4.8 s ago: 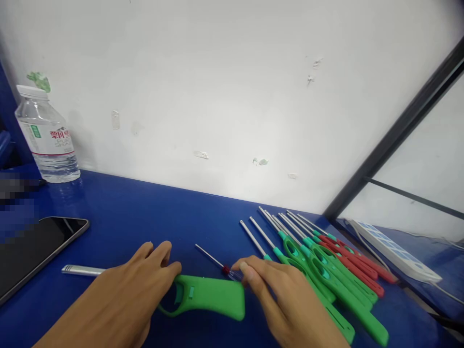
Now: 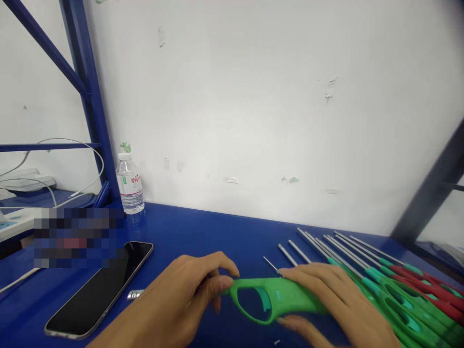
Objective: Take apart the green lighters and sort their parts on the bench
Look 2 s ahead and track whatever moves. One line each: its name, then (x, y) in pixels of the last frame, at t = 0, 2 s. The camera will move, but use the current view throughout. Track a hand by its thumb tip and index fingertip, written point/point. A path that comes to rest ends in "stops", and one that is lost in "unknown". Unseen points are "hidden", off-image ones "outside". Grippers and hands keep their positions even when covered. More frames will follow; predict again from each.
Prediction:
green lighter body: (267, 305) (261, 319)
green lighter casing cover: (274, 295) (293, 294)
metal lighter nozzle with wires: (139, 294) (182, 287)
left hand: (230, 271)/(240, 287) (213, 286)/(225, 288)
right hand: (285, 319)/(281, 279) (293, 303)/(292, 284)

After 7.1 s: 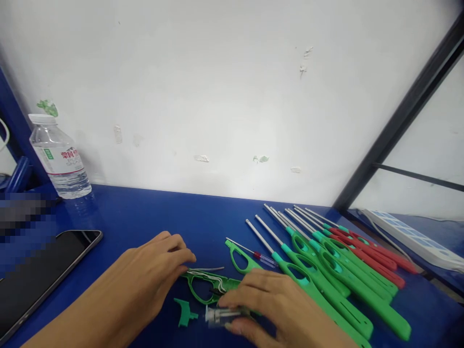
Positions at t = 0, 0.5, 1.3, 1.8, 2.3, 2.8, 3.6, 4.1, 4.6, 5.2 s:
green lighter body: (221, 287) (224, 289) (226, 278) (227, 275) (230, 270) (242, 288) stops
green lighter casing cover: (248, 263) (248, 263) (248, 263) (248, 263) (248, 263) (248, 263) (248, 263) (248, 263) (248, 263) (257, 275)
metal lighter nozzle with wires: (178, 271) (175, 271) (180, 252) (165, 238) (148, 222) (191, 255) (188, 270) (193, 279) (191, 246) (181, 197)
clear fuel tank: (225, 316) (224, 330) stops
left hand: (179, 264)/(193, 272) (171, 270)/(178, 277) (153, 255)/(198, 250) unknown
right hand: (233, 328)/(219, 310) (236, 298)/(229, 294) (242, 295)/(235, 294) (241, 292)/(235, 289) (246, 289)/(238, 283) (259, 261)/(269, 245) (249, 278)/(242, 278) (254, 284)/(239, 276) (293, 252)/(279, 242) (275, 284)/(263, 271)

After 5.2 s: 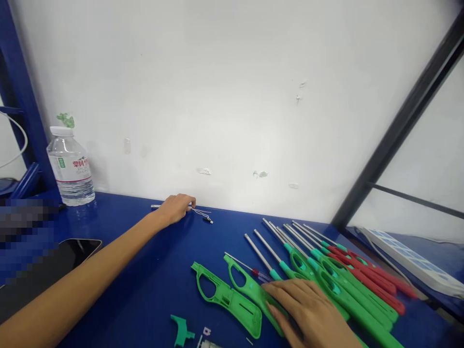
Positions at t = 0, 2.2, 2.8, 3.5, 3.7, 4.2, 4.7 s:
green lighter body: (228, 299) (234, 217) stops
green lighter casing cover: (255, 292) (234, 214) stops
green long-nozzle lighter: (279, 279) (279, 279) (279, 279) (288, 300) (289, 291) (256, 270) (235, 248)
right hand: (273, 303)/(261, 289) (237, 222)/(234, 212) (236, 217)/(233, 209) (282, 290)/(286, 292) (285, 284)/(291, 289) (251, 268)/(250, 263) (243, 247)/(239, 244)

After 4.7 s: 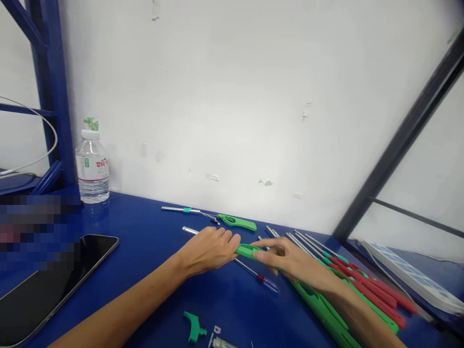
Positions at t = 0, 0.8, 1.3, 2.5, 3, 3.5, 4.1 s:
small red-collared screwdriver: (260, 277) (260, 277) (263, 265) (271, 250) (272, 247) (277, 248) (275, 243)
green long-nozzle lighter: (248, 251) (248, 239) (227, 222) (214, 241) (215, 242) (220, 252) (223, 254)
left hand: (235, 251)/(230, 246) (226, 242)/(220, 244) (212, 230)/(208, 231) (195, 242)/(198, 238) (198, 244)/(206, 233) (198, 250)/(209, 240) (201, 253)/(214, 245)
right hand: (254, 251)/(248, 249) (265, 241)/(258, 225) (261, 266)/(265, 271) (269, 250)/(271, 256) (265, 250)/(261, 244) (273, 240)/(263, 236) (271, 238)/(272, 235)

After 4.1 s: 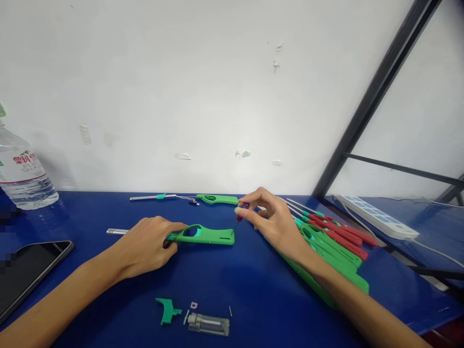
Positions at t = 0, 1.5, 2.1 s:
right hand: (238, 210)/(241, 207) (245, 199)/(239, 205) (244, 203)/(234, 203)

